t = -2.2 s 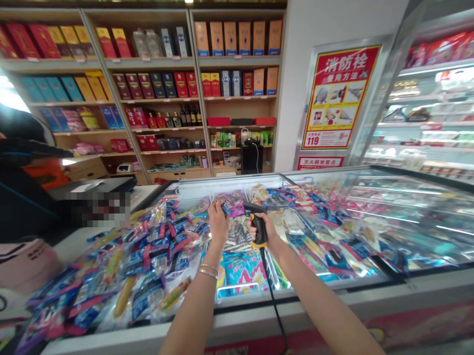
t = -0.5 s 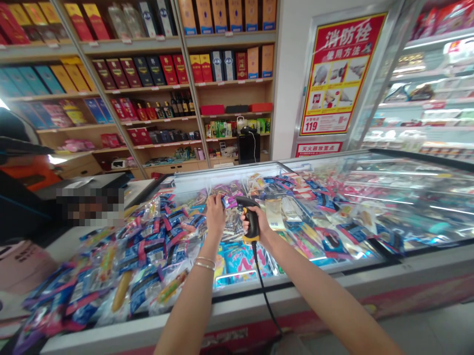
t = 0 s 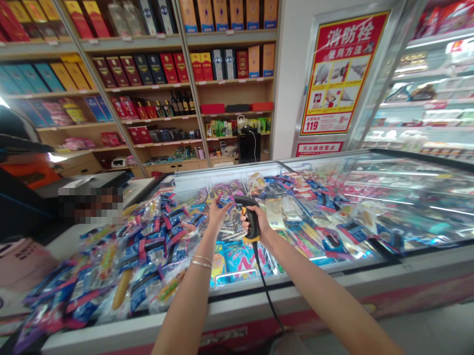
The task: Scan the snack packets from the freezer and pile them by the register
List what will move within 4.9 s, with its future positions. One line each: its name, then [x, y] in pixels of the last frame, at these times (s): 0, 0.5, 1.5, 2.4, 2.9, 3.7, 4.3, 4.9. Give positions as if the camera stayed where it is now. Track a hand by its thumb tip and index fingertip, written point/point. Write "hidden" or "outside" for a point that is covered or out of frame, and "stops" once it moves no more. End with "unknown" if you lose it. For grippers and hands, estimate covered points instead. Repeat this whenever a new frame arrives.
blue and pink snack packet: [223, 202] [221, 206] [221, 205] [222, 205] [236, 209] [220, 204] stops
left hand: [230, 201]/[221, 198] [218, 195]/[220, 204] [217, 197]/[218, 199] [219, 198]/[220, 200] [232, 199]/[233, 204] [218, 196]/[220, 199] [217, 198]/[220, 199] [212, 196]/[215, 198]

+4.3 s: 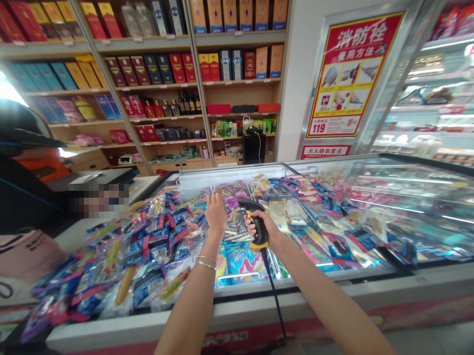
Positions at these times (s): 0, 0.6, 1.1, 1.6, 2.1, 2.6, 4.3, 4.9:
black and yellow barcode scanner: [258, 223] [260, 219] [209, 227] [205, 240] [220, 237] [355, 231] [272, 212] [265, 223]
blue and pink snack packet: [224, 204] [222, 202] [132, 212] [140, 211] hidden hidden hidden hidden
left hand: [221, 198]/[223, 199] [216, 195]/[219, 197] [124, 203]/[122, 201] [141, 213]/[137, 206] [141, 213]/[136, 203] [267, 208]/[268, 196] [222, 195]/[226, 198] [222, 198]/[221, 196]
right hand: [248, 214]/[250, 215] [251, 212]/[251, 211] [202, 221]/[204, 222] [194, 230]/[195, 236] [214, 225]/[210, 229] [341, 221]/[347, 224] [260, 204]/[264, 206] [254, 219]/[257, 220]

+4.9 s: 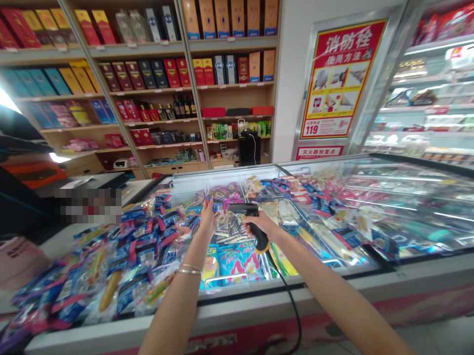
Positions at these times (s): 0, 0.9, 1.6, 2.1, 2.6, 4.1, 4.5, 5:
black and yellow barcode scanner: [254, 224] [253, 222] [242, 237] [251, 225] [291, 207] [249, 220] stops
blue and pink snack packet: [212, 206] hidden [179, 210] hidden hidden hidden hidden hidden
clear packet with yellow snack: [253, 185] [253, 185] [253, 185] [253, 185] [253, 184] [217, 200] stops
right hand: [243, 221]/[245, 222] [243, 219]/[245, 221] [234, 229]/[233, 232] [245, 219]/[246, 222] [285, 202]/[286, 204] [242, 212]/[243, 214] stops

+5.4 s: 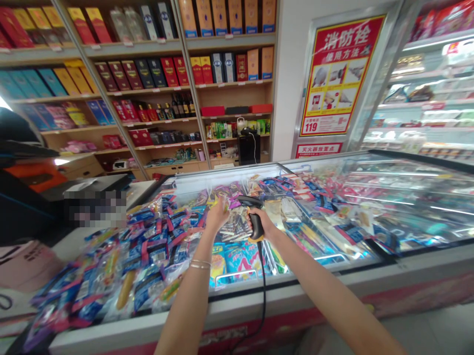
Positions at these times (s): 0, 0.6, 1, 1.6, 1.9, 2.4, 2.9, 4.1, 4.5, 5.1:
black and yellow barcode scanner: [255, 217] [233, 224] [216, 232] [296, 203] [306, 202] [304, 203] [314, 207] [292, 216] [263, 221] [263, 222]
clear packet with yellow snack: [221, 201] [183, 207] [154, 214] hidden hidden hidden hidden hidden hidden hidden
clear packet with yellow snack: hidden hidden hidden hidden hidden hidden hidden [232, 193] [228, 194] [222, 197]
left hand: [227, 211]/[224, 199] [189, 214]/[181, 201] [169, 226]/[169, 219] [237, 179]/[236, 173] [252, 172]/[249, 167] unknown
right hand: [249, 211]/[250, 213] [227, 218]/[228, 221] [211, 226]/[212, 230] [289, 195]/[291, 196] [301, 197]/[302, 199] [299, 196]/[301, 199] [309, 200]/[313, 202] [287, 210]/[285, 211] [255, 218]/[256, 220] [255, 223]/[256, 225]

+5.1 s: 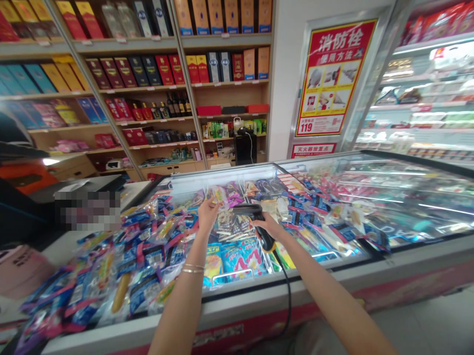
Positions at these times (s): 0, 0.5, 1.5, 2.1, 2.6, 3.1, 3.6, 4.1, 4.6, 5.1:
black and yellow barcode scanner: [258, 223] [259, 223] [212, 243] [216, 241] [257, 234] [336, 235] [337, 236] [335, 238] [312, 224] [273, 217]
clear packet with yellow snack: [218, 197] [218, 197] [149, 230] [158, 229] hidden hidden hidden hidden hidden hidden
blue and pink snack packet: hidden hidden hidden hidden hidden hidden [291, 218] [290, 213] [251, 199] [231, 200]
left hand: [218, 204]/[215, 197] [218, 204]/[216, 197] [156, 241]/[147, 225] [162, 255]/[159, 238] [196, 230]/[191, 219] [286, 219]/[276, 211] [295, 224]/[283, 218] [292, 224]/[280, 214] [247, 210]/[248, 194] [230, 212]/[233, 195]
right hand: [250, 223]/[252, 225] [251, 223]/[252, 224] [207, 238]/[206, 237] [210, 231]/[210, 235] [247, 225]/[249, 226] [327, 223]/[329, 227] [329, 222]/[328, 227] [327, 224]/[327, 230] [303, 213]/[302, 217] [262, 216]/[266, 221]

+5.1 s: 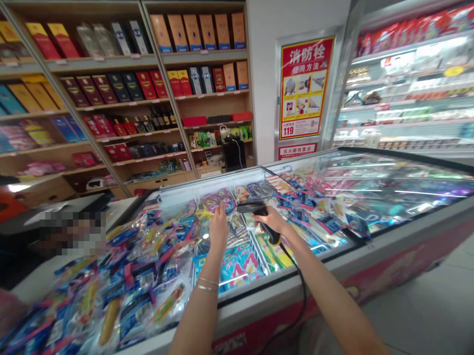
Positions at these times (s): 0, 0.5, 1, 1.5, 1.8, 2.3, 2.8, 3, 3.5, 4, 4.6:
black and yellow barcode scanner: [263, 219] [265, 221] [253, 224] [231, 268] [229, 271] [232, 269] [232, 275] [231, 272] [270, 250] [340, 232] [337, 230]
blue and pink snack packet: [221, 207] [222, 208] [201, 207] [146, 260] [151, 270] [158, 271] [158, 271] [158, 271] hidden hidden hidden
left hand: [221, 220]/[223, 202] [221, 221]/[224, 204] [198, 220]/[194, 201] [144, 275]/[135, 258] [148, 285]/[142, 268] [152, 286]/[146, 267] [152, 286]/[150, 267] [153, 286]/[150, 267] [207, 239]/[207, 228] [278, 205]/[272, 203] [278, 206]/[278, 203]
right hand: [252, 219]/[257, 224] [253, 219]/[258, 226] [241, 220]/[245, 224] [219, 257]/[221, 261] [219, 259]/[220, 267] [223, 258]/[225, 264] [220, 262]/[222, 268] [222, 260]/[224, 268] [261, 239]/[262, 242] [332, 220]/[332, 225] [329, 219]/[331, 225]

